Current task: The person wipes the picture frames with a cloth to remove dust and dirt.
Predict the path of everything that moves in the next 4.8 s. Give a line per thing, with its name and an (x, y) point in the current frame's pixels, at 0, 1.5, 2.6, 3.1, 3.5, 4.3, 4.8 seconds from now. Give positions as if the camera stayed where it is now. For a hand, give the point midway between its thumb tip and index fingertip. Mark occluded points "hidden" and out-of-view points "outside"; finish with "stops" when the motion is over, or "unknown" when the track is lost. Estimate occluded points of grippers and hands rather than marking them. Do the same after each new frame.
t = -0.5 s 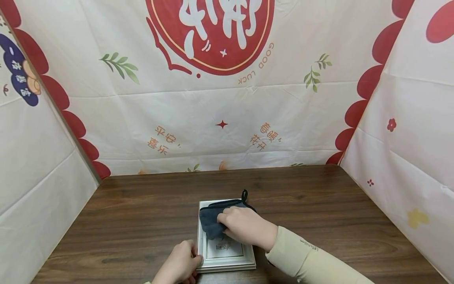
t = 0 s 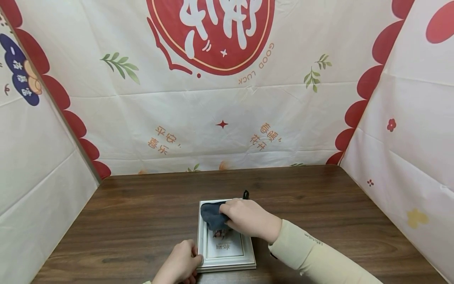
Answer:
dark gray cloth: (223, 214) (236, 203) (259, 197) (276, 196) (287, 199) (287, 218) (285, 227)
right hand: (233, 219) (240, 195) (263, 182) (280, 181) (289, 182) (291, 207) (293, 235)

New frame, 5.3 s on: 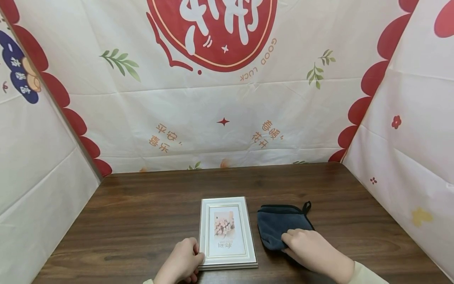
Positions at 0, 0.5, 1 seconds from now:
right hand: (293, 250) (288, 256) (283, 260)

